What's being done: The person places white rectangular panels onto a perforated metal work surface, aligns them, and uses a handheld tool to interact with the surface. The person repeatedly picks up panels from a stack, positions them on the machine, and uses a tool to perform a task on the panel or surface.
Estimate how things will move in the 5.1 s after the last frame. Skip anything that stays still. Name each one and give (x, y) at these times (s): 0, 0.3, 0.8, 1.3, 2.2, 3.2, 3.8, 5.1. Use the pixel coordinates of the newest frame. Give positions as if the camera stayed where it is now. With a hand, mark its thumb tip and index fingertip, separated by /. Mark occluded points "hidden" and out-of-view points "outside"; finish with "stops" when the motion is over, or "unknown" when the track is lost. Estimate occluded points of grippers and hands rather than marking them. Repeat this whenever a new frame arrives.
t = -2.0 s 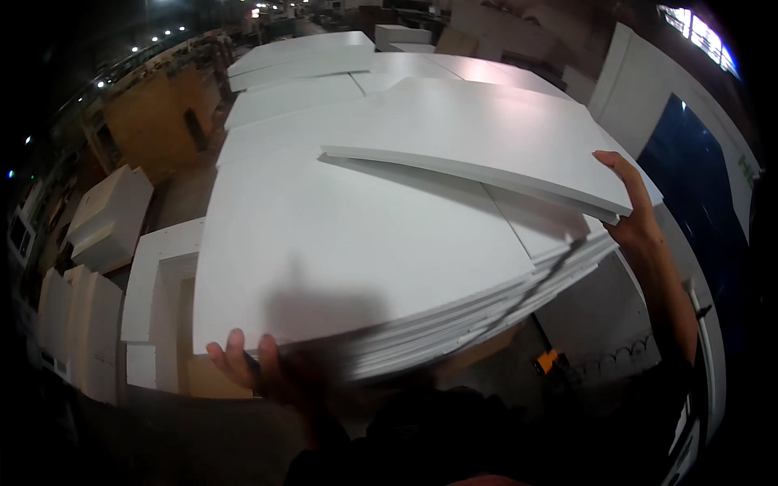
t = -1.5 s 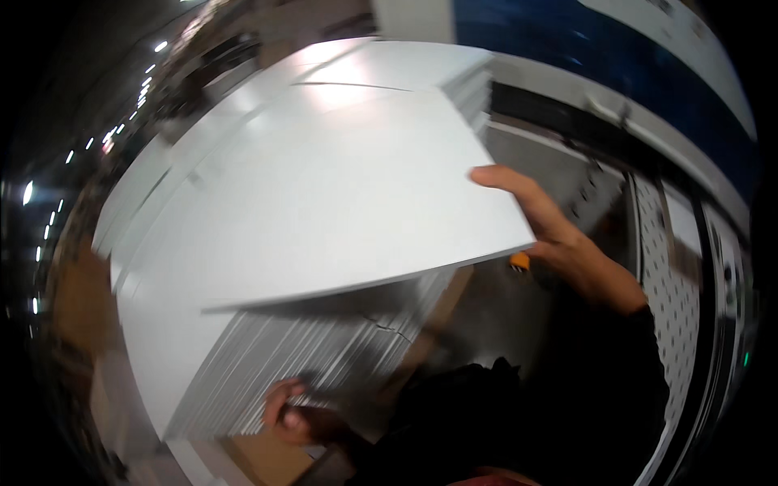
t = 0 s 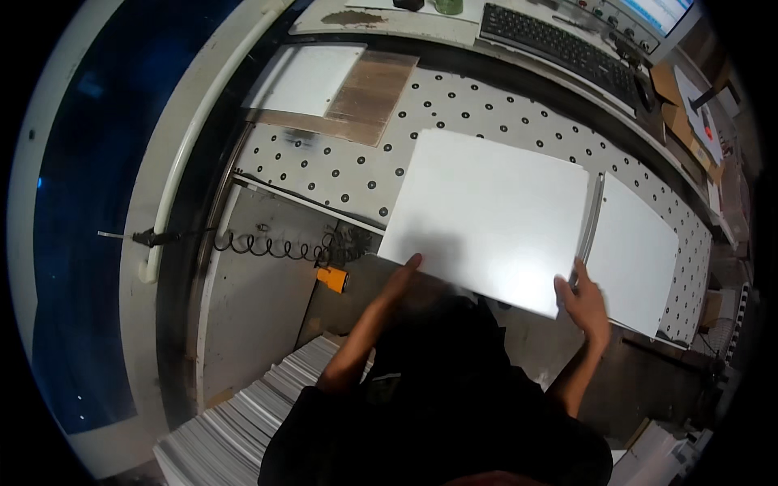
bundle of white panels: (489, 219) (481, 196) stops
white drilled panel: (304, 79) (304, 79) (304, 79) (304, 79) (308, 84) (324, 109) stops
black air blow gun: (148, 238) (148, 238) (152, 223) (306, 180) (285, 182) (248, 162) (273, 93) (150, 235)
left hand: (422, 258)/(438, 273) (298, 247)/(292, 239) (161, 212)/(134, 217) (304, 184)/(308, 164) (285, 179)/(293, 165) (251, 155)/(247, 150) (275, 90)/(275, 87) (152, 216)/(130, 223)
right hand: (563, 284)/(577, 266) (549, 201)/(557, 176) (409, 189)/(415, 164) (396, 176)/(403, 160) (331, 135)/(342, 100) (368, 175)/(373, 131) (368, 175)/(373, 132) (364, 164)/(376, 132)

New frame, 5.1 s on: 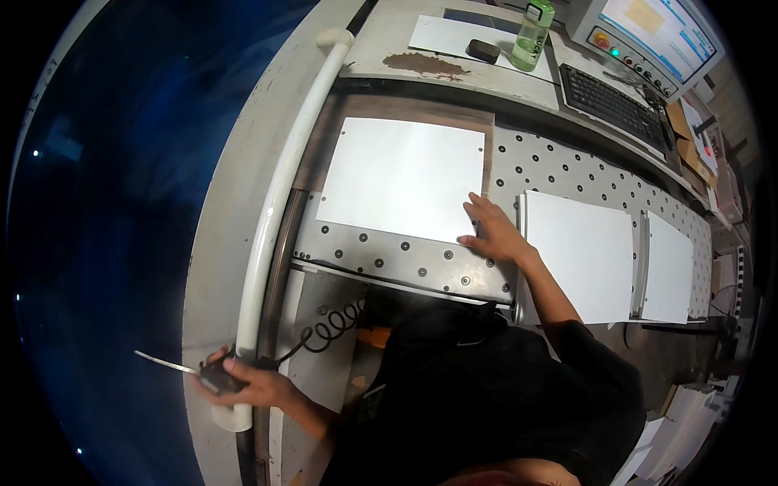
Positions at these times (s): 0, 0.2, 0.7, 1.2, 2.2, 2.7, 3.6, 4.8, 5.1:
white drilled panel: (405, 177) (407, 178) (410, 179) (431, 208) (631, 293) (663, 281) (670, 273) stops
black air blow gun: (219, 374) (233, 376) (232, 358) (232, 358) hidden hidden (222, 347) (570, 290) (547, 321)
left hand: (227, 359)/(191, 374) (240, 358)/(198, 392) (335, 213)/(310, 196) (345, 243)/(331, 228) (586, 283)/(579, 256) (631, 296)/(628, 268) (254, 322)/(195, 352) (588, 296)/(576, 294) (565, 333)/(553, 330)
right hand: (465, 241)/(468, 203) (469, 228)/(477, 199) (449, 245)/(468, 219) (479, 244)/(475, 231) (652, 340)/(648, 331) (646, 308)/(659, 322) (645, 276)/(659, 268) (619, 275)/(624, 264) (619, 273)/(625, 263)

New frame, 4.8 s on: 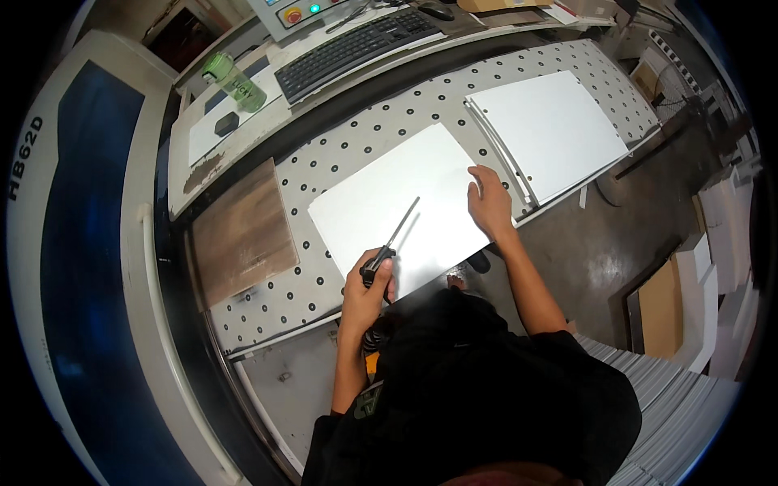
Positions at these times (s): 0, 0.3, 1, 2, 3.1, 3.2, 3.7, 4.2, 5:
white drilled panel: hidden hidden hidden hidden (224, 275) (221, 276) (200, 252) (197, 254) (193, 258)
black air blow gun: (377, 262) (388, 300) (201, 461) (211, 450) stops
brown wooden jig board: (247, 231) (247, 231) (247, 231) (234, 242) (212, 216) (212, 216) (238, 239) (235, 242) (226, 239)
left hand: (390, 258)/(395, 258) (399, 305)/(400, 304) (191, 447)/(194, 456) (268, 260)/(241, 265) (235, 280)/(218, 277) (241, 279)/(224, 275) (222, 260)/(208, 254) (209, 268)/(196, 263) (216, 288)/(205, 303)
right hand: (475, 185)/(474, 170) (476, 183)/(476, 167) (481, 178)/(481, 161) (486, 173)/(488, 158) (296, 279)/(288, 256) (299, 283)/(289, 258) (303, 293)/(289, 264) (306, 296)/(291, 265) (269, 279)/(256, 252)

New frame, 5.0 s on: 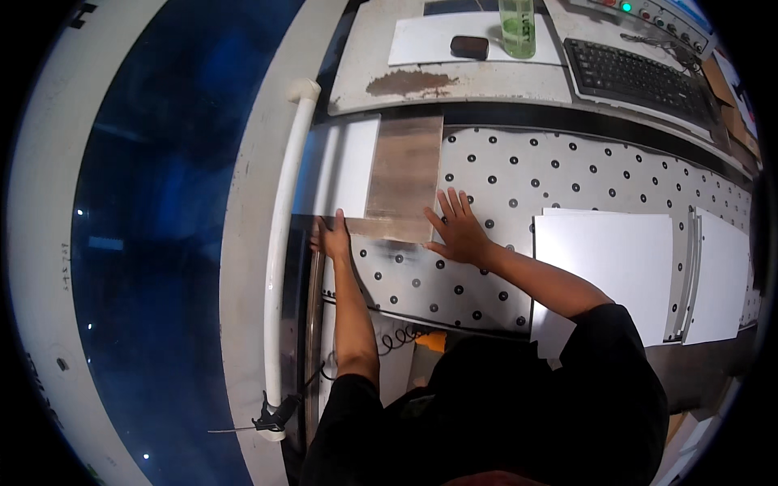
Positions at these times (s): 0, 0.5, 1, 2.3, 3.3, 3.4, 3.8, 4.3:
white drilled panel: (332, 166) (332, 167) (333, 171) (330, 183) stops
brown wooden jig board: (404, 177) (404, 177) (403, 179) (406, 182) (384, 198) stops
left hand: (340, 210)/(315, 216) (338, 214)/(313, 219) (339, 213)/(314, 217) (356, 239)/(333, 235) (446, 398)/(445, 397) (449, 395)/(448, 394) (371, 392)/(367, 385) (316, 414)/(316, 403)
right hand: (428, 246)/(428, 209) (426, 246)/(427, 211) (426, 245)/(428, 211) (424, 239)/(425, 206) (456, 280)/(461, 251) (469, 282)/(474, 254) (477, 281)/(480, 254) (464, 291)/(467, 263)

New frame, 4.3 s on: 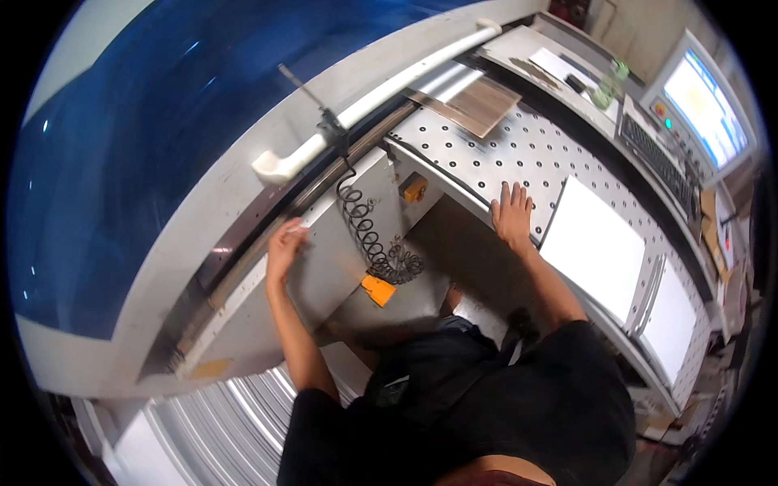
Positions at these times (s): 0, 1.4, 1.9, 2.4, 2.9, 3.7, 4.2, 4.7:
left hand: (293, 225)/(297, 219) (255, 145)/(249, 150) (255, 149)/(248, 151) (260, 148)/(252, 149) (275, 143)/(265, 140) (279, 139)/(264, 154) (281, 140)/(267, 151) (280, 140)/(265, 148)

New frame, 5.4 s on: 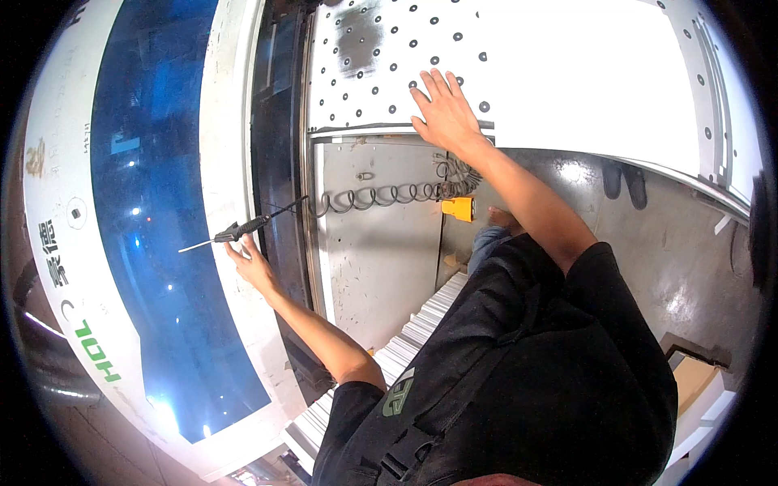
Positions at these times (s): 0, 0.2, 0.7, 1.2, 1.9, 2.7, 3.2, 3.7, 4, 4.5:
white drilled panel: (298, 34) (298, 34) (298, 34) (298, 34) (298, 34) (311, 23) (334, 35) stops
black air blow gun: (239, 230) (234, 232) (346, 162) (320, 159) (323, 148) (365, 159) (383, 124) (298, 110) (303, 66) (296, 150)
left hand: (243, 237)/(227, 240) (249, 220)/(225, 225) (362, 155)/(371, 171) (342, 151)/(352, 163) (343, 141)/(358, 148) (381, 158)/(399, 163) (395, 127)/(408, 136) (319, 101)/(331, 117) (326, 58)/(339, 72) (320, 142)/(334, 160)
right hand: (416, 115)/(418, 87) (416, 115)/(417, 87) (420, 115)/(421, 92) (425, 117)/(424, 93) (426, 108)/(426, 88) (385, 49)/(378, 30) (464, 62)/(449, 44) (469, 62)/(455, 44) (468, 62)/(454, 43) (470, 63)/(462, 36)

